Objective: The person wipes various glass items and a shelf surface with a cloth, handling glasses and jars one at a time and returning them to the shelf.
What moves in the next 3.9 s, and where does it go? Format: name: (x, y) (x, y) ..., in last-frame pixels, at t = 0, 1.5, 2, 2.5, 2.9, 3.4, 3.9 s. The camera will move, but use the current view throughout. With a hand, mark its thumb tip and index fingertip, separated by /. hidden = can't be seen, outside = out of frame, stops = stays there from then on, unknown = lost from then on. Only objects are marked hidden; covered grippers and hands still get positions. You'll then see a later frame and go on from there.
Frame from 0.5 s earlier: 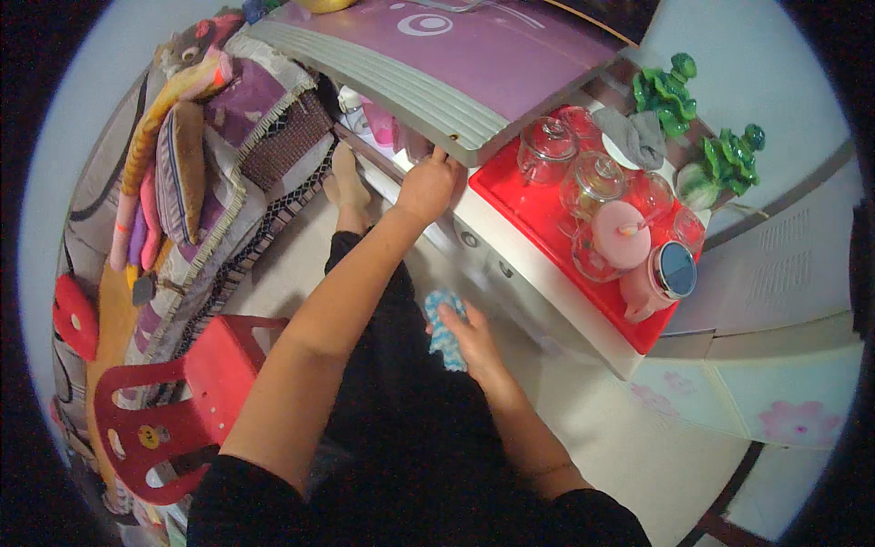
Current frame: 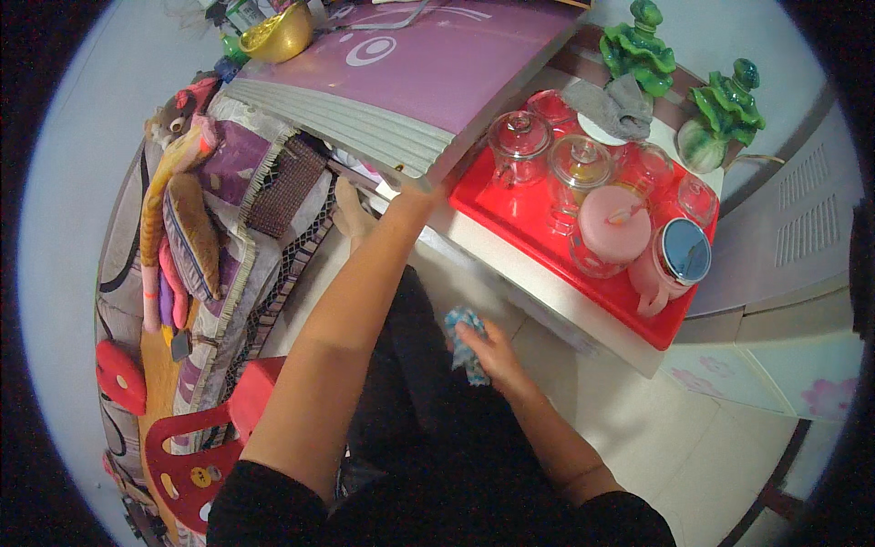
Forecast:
blue and white cloth: (466, 345) (446, 364) (452, 325) (557, 246) (543, 240) (544, 221) (542, 246)
bunch of small colorful trinkets: hidden hidden (448, 258) (523, 176) (525, 191) (520, 171) (510, 199)
left hand: (463, 152)/(467, 135) (432, 187)/(435, 176) (426, 258)/(423, 249) (506, 199)/(505, 173) (497, 194)/(500, 196) (493, 165)/(487, 166) (487, 177)/(486, 164)
right hand: (458, 326)/(455, 328) (448, 331)/(436, 339) (448, 278)/(442, 272) (539, 197)/(534, 194) (540, 203)/(531, 196) (540, 190)/(540, 193) (536, 213)/(538, 198)

